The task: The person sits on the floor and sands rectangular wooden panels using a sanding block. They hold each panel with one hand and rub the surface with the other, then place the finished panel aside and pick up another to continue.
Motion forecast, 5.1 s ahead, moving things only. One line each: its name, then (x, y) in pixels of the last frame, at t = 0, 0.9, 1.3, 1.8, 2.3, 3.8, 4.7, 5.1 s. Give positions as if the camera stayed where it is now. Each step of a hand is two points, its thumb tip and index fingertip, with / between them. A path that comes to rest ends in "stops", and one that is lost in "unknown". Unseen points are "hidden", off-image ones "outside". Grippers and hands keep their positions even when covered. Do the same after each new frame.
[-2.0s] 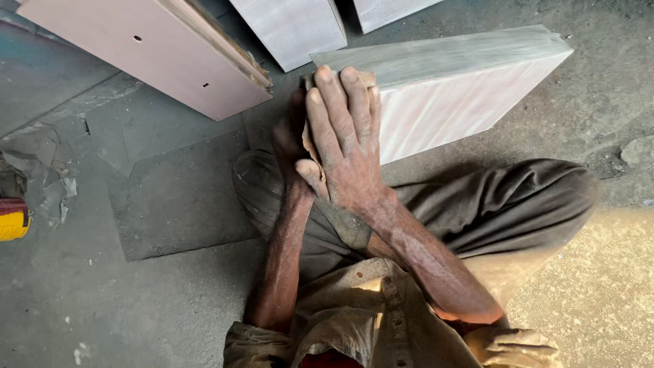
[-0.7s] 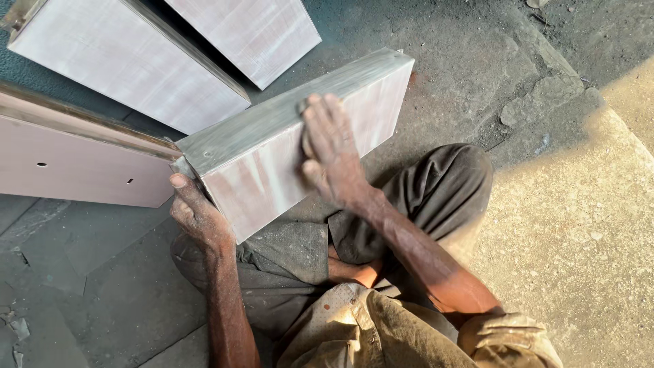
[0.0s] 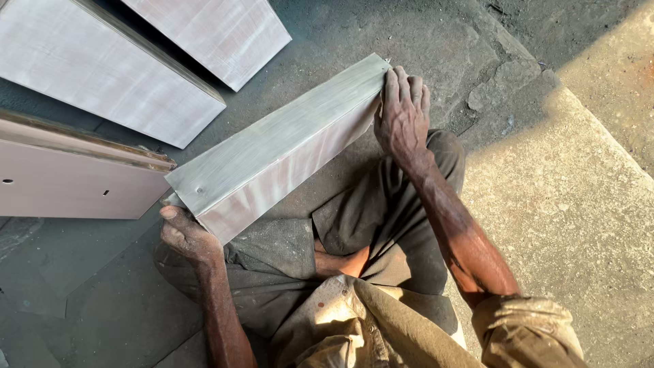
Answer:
pink-and-white streaked panel with grey sides: (283, 150) (335, 121) (332, 121) (311, 134) (304, 146) (289, 131) (286, 139) (290, 134)
folded tan sandpaper: (385, 102) (308, 179) (317, 170) (409, 84) (355, 139) (219, 189) (238, 159) (338, 87)
left hand: (165, 211)/(197, 205) (222, 190)/(236, 193) (219, 190)/(232, 189) (215, 188)/(233, 193) (200, 205)/(222, 209) (187, 191)/(219, 177) (154, 200)/(194, 201) (184, 182)/(214, 204)
right hand: (381, 112)/(389, 79) (298, 195)/(281, 136) (320, 176)/(295, 115) (388, 117)/(381, 57) (353, 157)/(340, 99) (244, 211)/(228, 157) (246, 180)/(242, 126) (319, 87)/(329, 48)

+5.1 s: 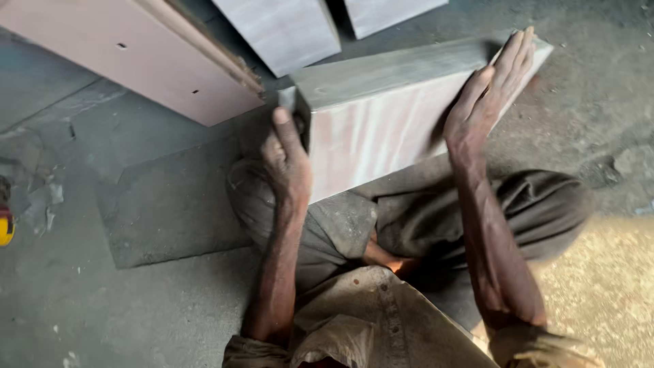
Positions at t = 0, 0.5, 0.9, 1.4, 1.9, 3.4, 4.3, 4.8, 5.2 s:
pink-and-white streaked panel with grey sides: (401, 110) (414, 100) (418, 104) (378, 116) (412, 104) (388, 124) (459, 127) (426, 135) (403, 134)
folded tan sandpaper: (486, 82) (337, 118) (346, 118) (458, 90) (319, 130) (507, 102) (367, 186) (472, 131) (545, 106)
left hand: (278, 116)/(292, 148) (296, 106)/(311, 114) (290, 112)/(310, 122) (257, 125)/(283, 120) (273, 113)/(298, 117) (263, 141)/(287, 153) (324, 158)/(328, 155) (304, 161)/(315, 168) (277, 161)/(293, 173)
right hand: (466, 74)/(502, 32) (345, 143)/(371, 86) (352, 139)/(380, 80) (474, 84)/(502, 44) (331, 154)/(347, 93) (496, 103)/(517, 69) (388, 207)/(391, 130) (461, 142)/(487, 86) (513, 110)/(537, 77)

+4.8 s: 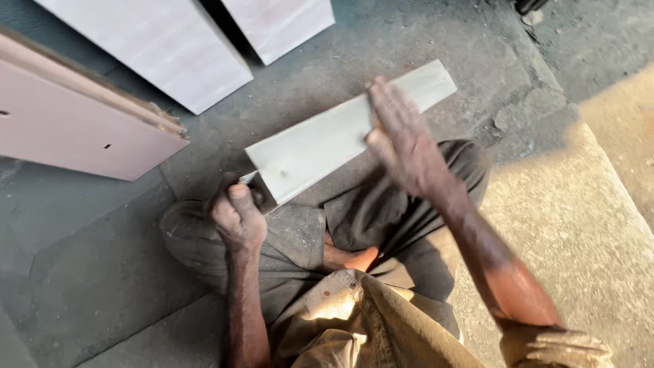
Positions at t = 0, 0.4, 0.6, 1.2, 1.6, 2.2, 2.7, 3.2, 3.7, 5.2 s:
pink-and-white streaked panel with grey sides: (342, 135) (326, 140) (347, 115) (337, 113) (326, 121) (290, 133) (320, 119) (319, 120) (306, 129) (332, 144)
folded tan sandpaper: (378, 123) (427, 92) (316, 163) (262, 166) (259, 160) (400, 69) (374, 89) (350, 102) (425, 56) (365, 69)
left hand: (237, 185)/(252, 191) (211, 193)/(233, 202) (228, 176)/(244, 175) (232, 150)/(246, 152) (212, 166)/(233, 155) (174, 171)/(204, 168) (220, 148)/(236, 145) (220, 150)/(239, 146) (186, 167)/(218, 171) (231, 158)/(243, 170)
right hand: (371, 133)/(379, 85) (405, 99)/(416, 71) (329, 201)/(324, 131) (280, 201)/(293, 137) (282, 191)/(287, 133) (389, 72)/(402, 38) (347, 108)/(367, 62) (344, 111)/(359, 64) (442, 56)/(434, 47) (368, 64)/(392, 44)

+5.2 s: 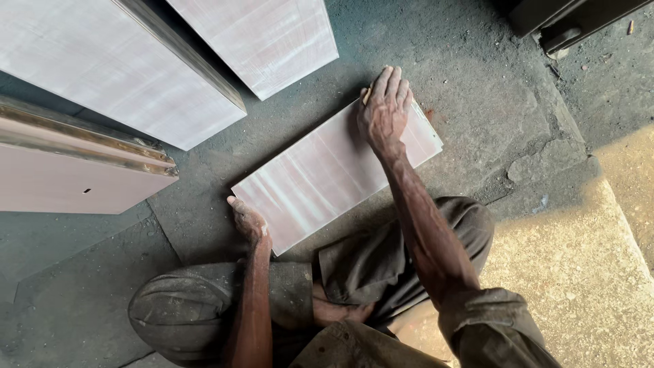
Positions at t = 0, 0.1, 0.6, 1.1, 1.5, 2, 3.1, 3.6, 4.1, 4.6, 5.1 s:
pink-and-white streaked panel with grey sides: (332, 172) (332, 168) (332, 175) (328, 178) (322, 176) (319, 183) stops
folded tan sandpaper: (370, 98) (379, 110) (416, 169) (399, 152) (405, 155) (372, 104) (407, 186) (377, 153) (359, 116) (365, 124) (397, 154)
left hand: (223, 190)/(237, 195) (224, 193)/(239, 196) (225, 198)/(242, 200) (223, 213)/(233, 223) (225, 196)/(225, 216) (217, 199)/(218, 217) (210, 208)/(213, 228) (210, 216)/(209, 229) (213, 205)/(212, 223) (217, 196)/(216, 218) (216, 198)/(218, 216)
right hand: (374, 95)/(401, 73) (377, 101)/(400, 81) (398, 146)/(429, 127) (389, 142)/(421, 126) (389, 161)/(413, 135) (360, 125)/(394, 93) (387, 172)/(419, 152) (372, 150)/(399, 131) (368, 124)/(390, 103) (360, 128)/(389, 107) (379, 172)/(412, 134)

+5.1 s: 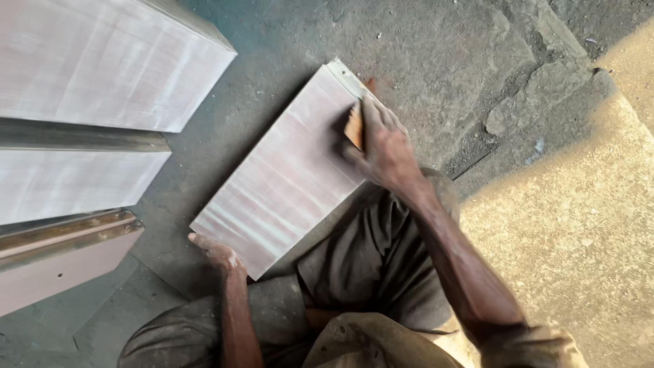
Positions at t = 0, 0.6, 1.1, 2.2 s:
pink-and-white streaked panel with grey sides: (292, 172) (302, 161) stops
folded tan sandpaper: (357, 125) (453, 119) (389, 75) (461, 115)
left hand: (187, 230)/(206, 234) (190, 223)/(209, 229) (191, 227)/(211, 228) (187, 215)/(208, 216)
right hand: (342, 152)/(368, 94) (448, 105)/(442, 105) (353, 84)/(393, 60) (426, 121)/(450, 107)

